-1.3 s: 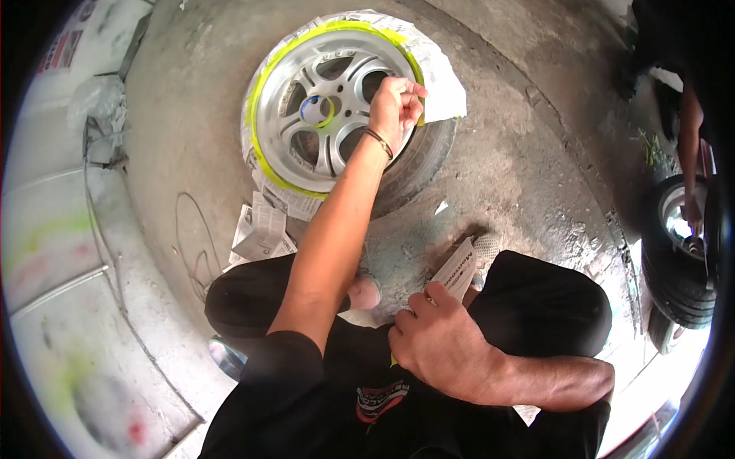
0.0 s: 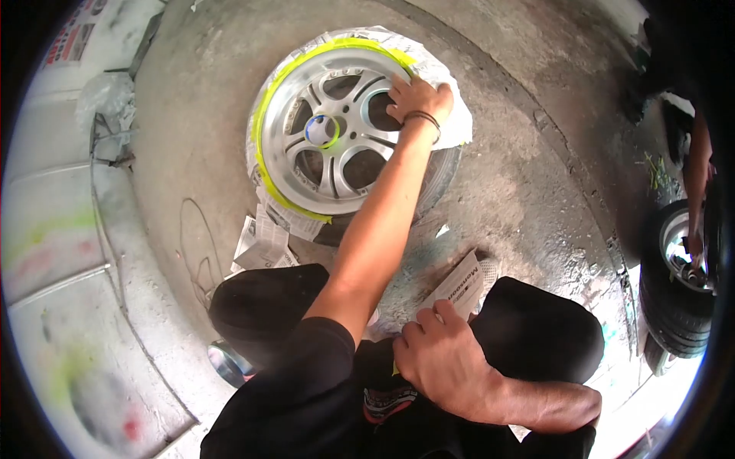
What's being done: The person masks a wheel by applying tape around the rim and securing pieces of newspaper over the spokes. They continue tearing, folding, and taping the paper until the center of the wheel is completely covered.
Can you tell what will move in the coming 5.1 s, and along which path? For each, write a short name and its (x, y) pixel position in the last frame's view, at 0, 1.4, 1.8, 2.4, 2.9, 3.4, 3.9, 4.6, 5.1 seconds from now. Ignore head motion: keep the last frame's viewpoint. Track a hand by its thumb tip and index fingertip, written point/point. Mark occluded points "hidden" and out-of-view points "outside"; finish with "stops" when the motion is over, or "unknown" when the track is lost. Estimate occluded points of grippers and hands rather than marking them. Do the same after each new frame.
newspaper sheet edged with yellow tape: (457, 287) (387, 400) (345, 283) (380, 228) (334, 241) (313, 234) (317, 240) (321, 242) (326, 244)
left hand: (443, 90)/(418, 88) (386, 275)/(420, 294) (271, 267)/(276, 256) (325, 219)/(325, 218) (314, 249)/(310, 246) (289, 211)/(286, 211) (296, 206)/(292, 205) stops
right hand: (415, 358)/(421, 352) (397, 383)/(398, 370) (410, 246)/(416, 228) (420, 173)/(428, 169) (343, 260)/(341, 218) (317, 215)/(325, 215) (320, 213)/(330, 214) (319, 212)/(334, 212) (323, 214)/(337, 213)

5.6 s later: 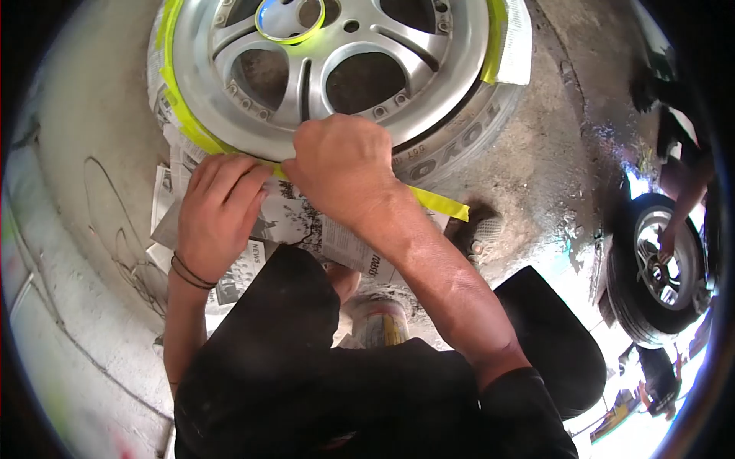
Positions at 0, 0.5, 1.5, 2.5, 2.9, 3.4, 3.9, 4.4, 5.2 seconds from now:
newspaper sheet edged with yellow tape: (316, 229) (388, 222) (317, 234) (338, 226) (328, 237) (319, 244) (327, 240) (336, 242) (347, 239)
left hand: (261, 197)/(267, 169) (266, 209)/(271, 171) (282, 220)/(271, 176) (301, 225)/(290, 166) (296, 225)/(286, 169) (292, 209)/(286, 167) (301, 214)/(297, 172) (310, 212)/(304, 172) (325, 214)/(326, 170)
right hand: (295, 164)/(317, 159) (288, 196)/(291, 186) (337, 177)/(365, 179) (360, 170)/(387, 164) (353, 185)/(377, 180) (356, 175)/(380, 173) (353, 165)/(380, 168) (354, 163)/(380, 161) (355, 160)/(379, 156)

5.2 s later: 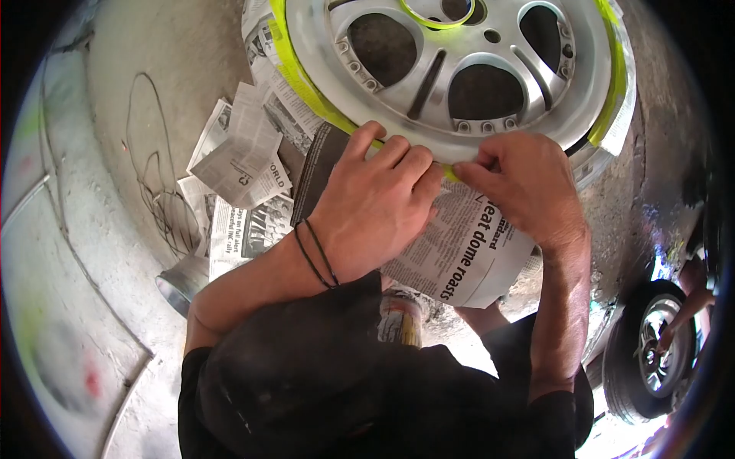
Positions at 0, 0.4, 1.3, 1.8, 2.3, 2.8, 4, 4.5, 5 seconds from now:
newspaper sheet edged with yellow tape: (434, 241) (434, 247) (443, 256) (451, 255) (461, 255) (464, 258) (386, 190) (397, 189) (397, 188)
left hand: (418, 209)/(438, 167) (426, 203)/(433, 176) (443, 212)/(452, 184) (447, 211)/(458, 179) (469, 213)/(486, 177) (474, 213)/(486, 179) (503, 212)/(509, 179) (510, 216)/(520, 179) (516, 212)/(519, 178)
right hand: (468, 168)/(486, 172) (510, 155)/(541, 164) (530, 195)/(520, 192) (539, 185)/(542, 184) (540, 180)/(541, 180) (537, 180)/(541, 182) (537, 170)/(544, 170) (540, 163)/(554, 170) (558, 166)/(561, 173)

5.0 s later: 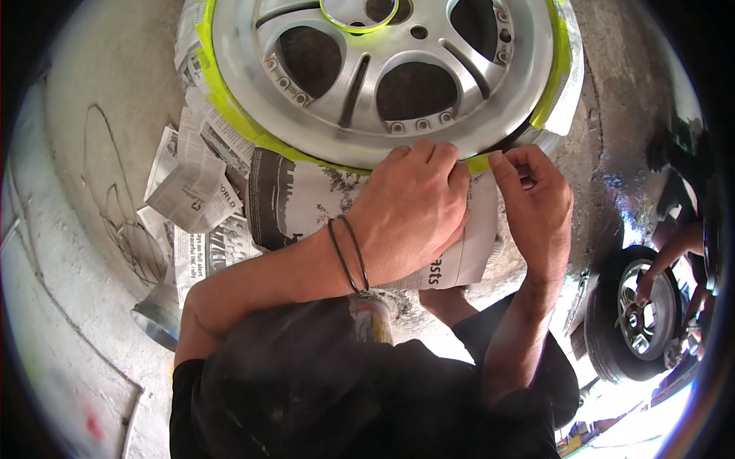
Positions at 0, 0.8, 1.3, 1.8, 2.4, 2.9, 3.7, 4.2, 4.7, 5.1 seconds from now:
newspaper sheet edged with yellow tape: (333, 201) (342, 202) (346, 199) (363, 194) (354, 219) (377, 211) stops
left hand: (454, 210)/(454, 176) (463, 209)/(471, 171) (470, 201)/(470, 171) (497, 198)/(490, 171) (320, 183)/(302, 173) (133, 392)/(134, 350) unknown
right hand: (497, 158)/(503, 162) (499, 155)/(503, 157) (494, 152)/(502, 156) (544, 136)/(542, 124) (422, 175)/(432, 170) (487, 166)/(490, 152) (529, 296)/(549, 247) (574, 274)/(589, 226) (576, 232)/(584, 186) (584, 271)/(599, 220)

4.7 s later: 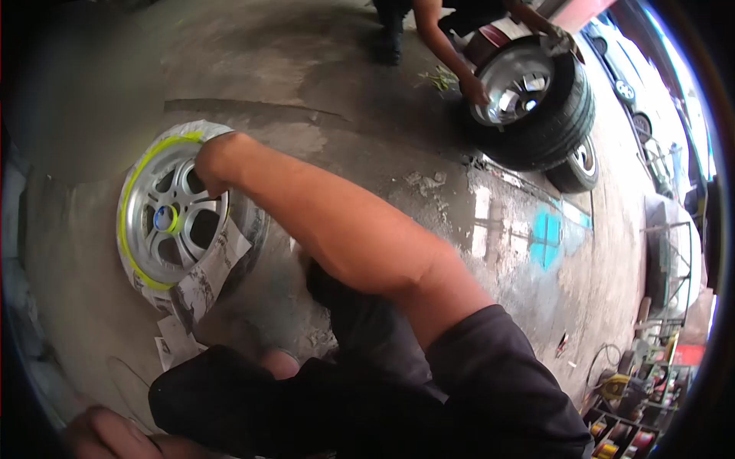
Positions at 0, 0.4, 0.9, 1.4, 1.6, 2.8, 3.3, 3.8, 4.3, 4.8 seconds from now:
roll of yellow masking tape: (167, 219) (167, 219) (167, 219) (167, 219) (167, 219) (150, 213) (155, 171) (165, 184) (168, 158) (171, 147)
right hand: (219, 194)/(217, 182) (215, 198)/(219, 180) (213, 160)/(216, 144) unknown

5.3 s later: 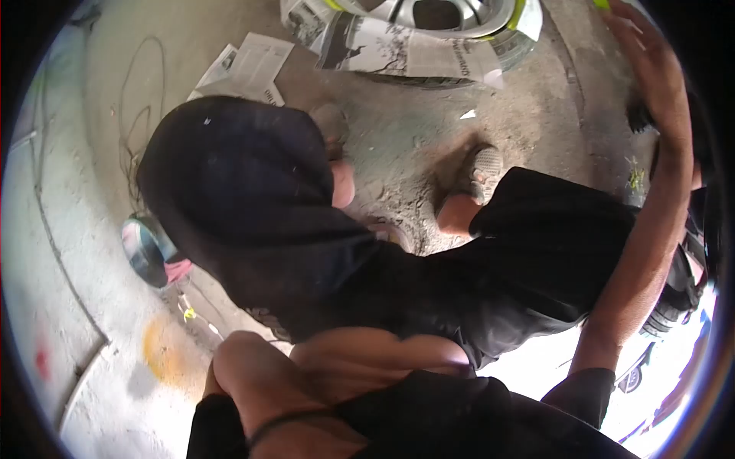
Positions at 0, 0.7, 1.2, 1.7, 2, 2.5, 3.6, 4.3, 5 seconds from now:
roll of yellow masking tape: (602, 5) outside outside outside outside outside outside outside hidden
left hand: (391, 434)/(410, 407) (426, 430)/(444, 412) (392, 412)/(409, 396) (449, 225)/(537, 88) outside outside unknown
right hand: (608, 20)/(610, 12) (622, 30)/(621, 13) (604, 26)/(601, 13) (607, 16)/(585, 9) (620, 10)/outside unknown

